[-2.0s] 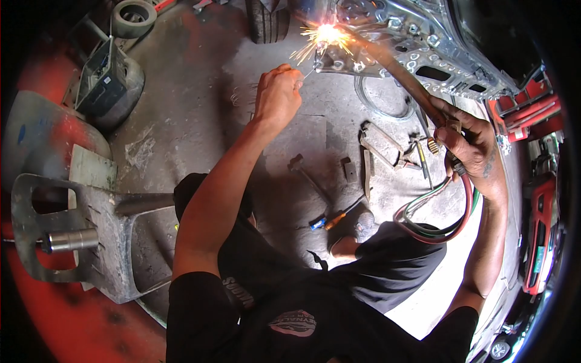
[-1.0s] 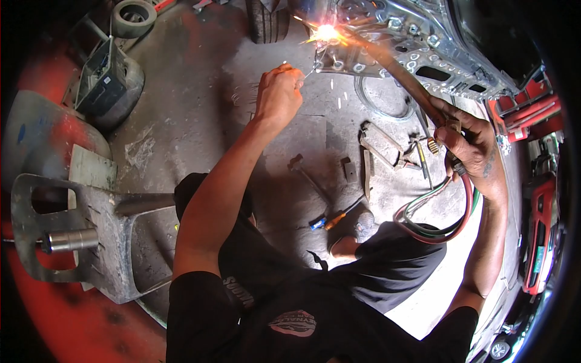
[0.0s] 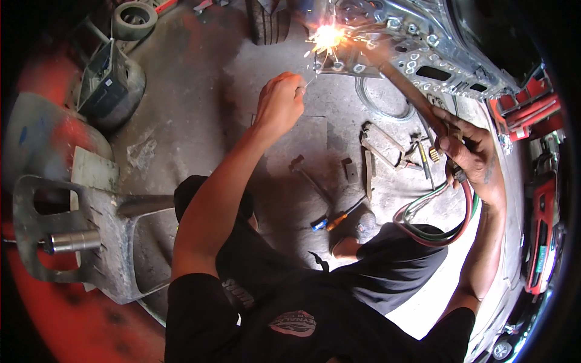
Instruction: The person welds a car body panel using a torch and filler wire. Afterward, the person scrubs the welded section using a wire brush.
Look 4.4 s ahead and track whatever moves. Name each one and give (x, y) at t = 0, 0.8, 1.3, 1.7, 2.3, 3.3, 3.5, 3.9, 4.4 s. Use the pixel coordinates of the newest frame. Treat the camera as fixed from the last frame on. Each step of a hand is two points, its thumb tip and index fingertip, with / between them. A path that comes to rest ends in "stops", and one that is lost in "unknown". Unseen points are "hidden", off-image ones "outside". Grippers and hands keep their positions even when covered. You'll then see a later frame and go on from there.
brass gas welding torch with hoses: (418, 100) (293, 145) (273, 151) (273, 149) (276, 147) (279, 150) (280, 149) (281, 152) (291, 148)
small bundle of filler wire: (256, 105) (291, 179) (268, 171) (270, 175) (273, 173) (275, 177) (275, 176) (275, 179) hidden
small dark-headed hammer: (310, 178) (310, 178) (309, 177) (329, 105) (342, 63) (340, 55) (339, 61) (311, 161) hidden
left hand: (298, 89)/(299, 87) (276, 111)/(286, 124) (265, 123)/(272, 135) (265, 123)/(269, 135) (271, 124)/(276, 138) (275, 127)/(278, 141) (274, 125)/(278, 138) (278, 129)/(282, 144) (292, 131)/(294, 140)
right hand: (441, 142)/(434, 117) (354, 132)/(341, 128) (318, 194)/(320, 187) (331, 124)/(341, 127) (346, 86)/(358, 88) (350, 76)/(361, 77) (349, 84)/(361, 85) (318, 174)/(319, 173) (285, 197)/(291, 172)

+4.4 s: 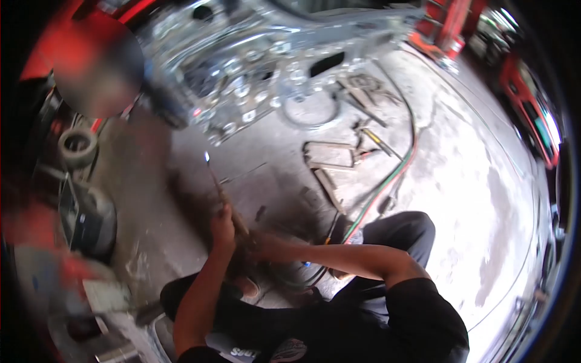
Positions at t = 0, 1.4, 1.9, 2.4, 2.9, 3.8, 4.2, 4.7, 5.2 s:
brass gas welding torch with hoses: (234, 218) (309, 178) (300, 186) (287, 182) (293, 165) (264, 130) (246, 116) (235, 120) (244, 110)
small bundle of filler wire: hidden (281, 245) (261, 226) (212, 260) (182, 236) (167, 212) (167, 204) stops
left hand: (225, 205)/(234, 209) (284, 248)/(279, 230) (266, 224)/(262, 224) (205, 243)/(207, 239) (187, 237)/(186, 231) (179, 204)/(182, 193) (177, 200)/(180, 188) stops
right hand: (252, 259)/(246, 237) (334, 210)/(322, 200) (320, 215)/(317, 204) (328, 224)/(311, 180) (340, 221)/(323, 162) (292, 139)/(289, 107) (270, 120)/(273, 94) (253, 123)/(261, 99) (262, 111)/(283, 81)

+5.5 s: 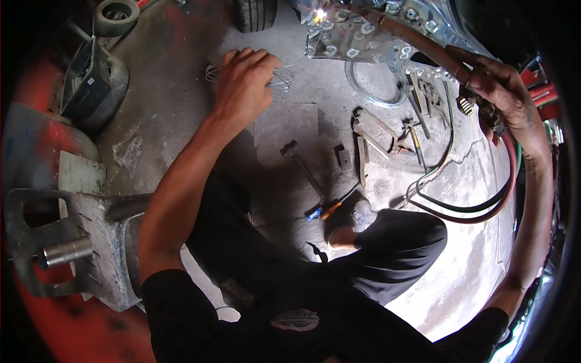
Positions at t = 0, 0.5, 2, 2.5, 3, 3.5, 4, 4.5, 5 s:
right hand: (479, 78)/(470, 62) (475, 77)/(455, 59) (477, 80)/(455, 60) (477, 79)/(456, 56) (476, 79)/(452, 59) stops

